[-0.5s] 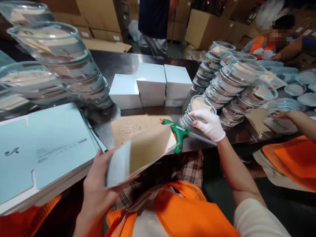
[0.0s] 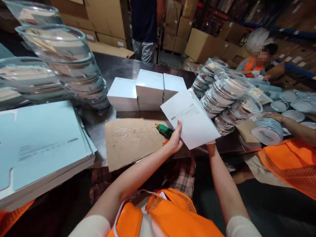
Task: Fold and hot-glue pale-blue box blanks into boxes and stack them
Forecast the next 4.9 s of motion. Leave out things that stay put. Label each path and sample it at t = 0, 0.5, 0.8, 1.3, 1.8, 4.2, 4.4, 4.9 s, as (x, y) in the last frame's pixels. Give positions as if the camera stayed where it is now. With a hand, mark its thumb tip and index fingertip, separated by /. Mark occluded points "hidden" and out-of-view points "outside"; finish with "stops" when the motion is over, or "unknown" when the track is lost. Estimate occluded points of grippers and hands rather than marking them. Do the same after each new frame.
green hot glue gun: (165, 131) (165, 131) (165, 131) (165, 131) (165, 131) (167, 138) (162, 136) (162, 136)
pale-blue cardboard box: (190, 120) (149, 142) (137, 142) (147, 142) (137, 146) (136, 165) (143, 164) (132, 172)
round lidded glass container: (196, 125) (199, 142) (188, 139) (147, 144) hidden hidden hidden hidden
left hand: (178, 116)/(188, 122) (147, 160)/(126, 132) (138, 166)/(117, 134) (134, 172)/(125, 142) (128, 168)/(123, 155) (133, 161)/(128, 155) (136, 162)/(131, 155) (132, 161)/(130, 158)

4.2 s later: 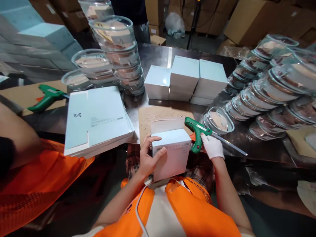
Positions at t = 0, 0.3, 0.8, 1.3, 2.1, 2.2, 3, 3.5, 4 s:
pale-blue cardboard box: (171, 151) (176, 152) (169, 157) (156, 130) (156, 66) stops
pale-blue cardboard box: (96, 117) (96, 117) (96, 117) (96, 117) (64, 91) (113, 95) (150, 162) (173, 143) (174, 151)
left hand: (164, 147)/(160, 141) (168, 149)/(163, 141) (165, 147)/(162, 144) (120, 122)/(124, 109) (63, 119)/(42, 109) (80, 127)/(66, 113) (148, 169)/(144, 147) unknown
right hand: (198, 130)/(200, 138) (185, 132)/(185, 126) (179, 147)/(175, 143) (170, 149)/(168, 144) (178, 121)/(177, 105) (189, 128)/(193, 114) (167, 168)/(167, 166) (182, 160)/(196, 134) (189, 150)/(192, 140)

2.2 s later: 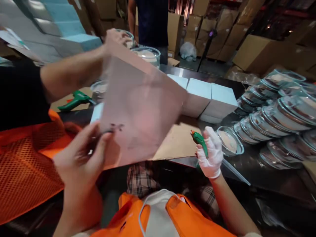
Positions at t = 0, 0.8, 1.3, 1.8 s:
pale-blue cardboard box: (138, 109) (156, 176) (180, 159) (181, 168)
left hand: (108, 133)/(100, 120) (152, 183)/(152, 158) unknown
right hand: (199, 146)/(206, 134) (174, 185)/(172, 183) (190, 179)/(205, 153) (197, 169)/(200, 159)

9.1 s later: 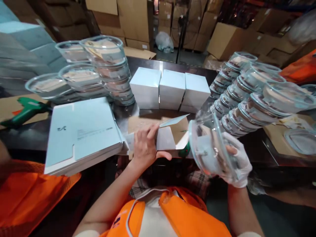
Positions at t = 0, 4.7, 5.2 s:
green hot glue gun: (185, 151) (172, 162) (193, 150)
pale-blue cardboard box: (167, 135) (162, 156) (159, 162)
left hand: (174, 153)/(158, 122) (159, 159)/(157, 154) (155, 158)/(151, 154)
right hand: (214, 165)/(221, 142) (168, 170)/(172, 172) (184, 159)/(187, 160)

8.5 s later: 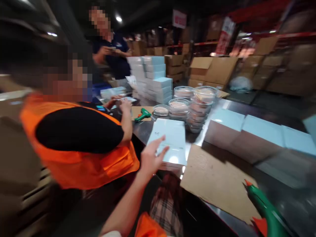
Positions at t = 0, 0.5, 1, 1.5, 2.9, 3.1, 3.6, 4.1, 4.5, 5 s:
green hot glue gun: (269, 212) (269, 212) (269, 212) (269, 212) (269, 212) (264, 219) outside outside outside (267, 223)
pale-blue cardboard box: hidden outside (314, 146) stops
pale-blue cardboard box: (169, 140) (187, 167) (208, 199) (189, 216) (226, 233) (206, 215) (215, 220) (227, 222) (219, 221) (217, 223)

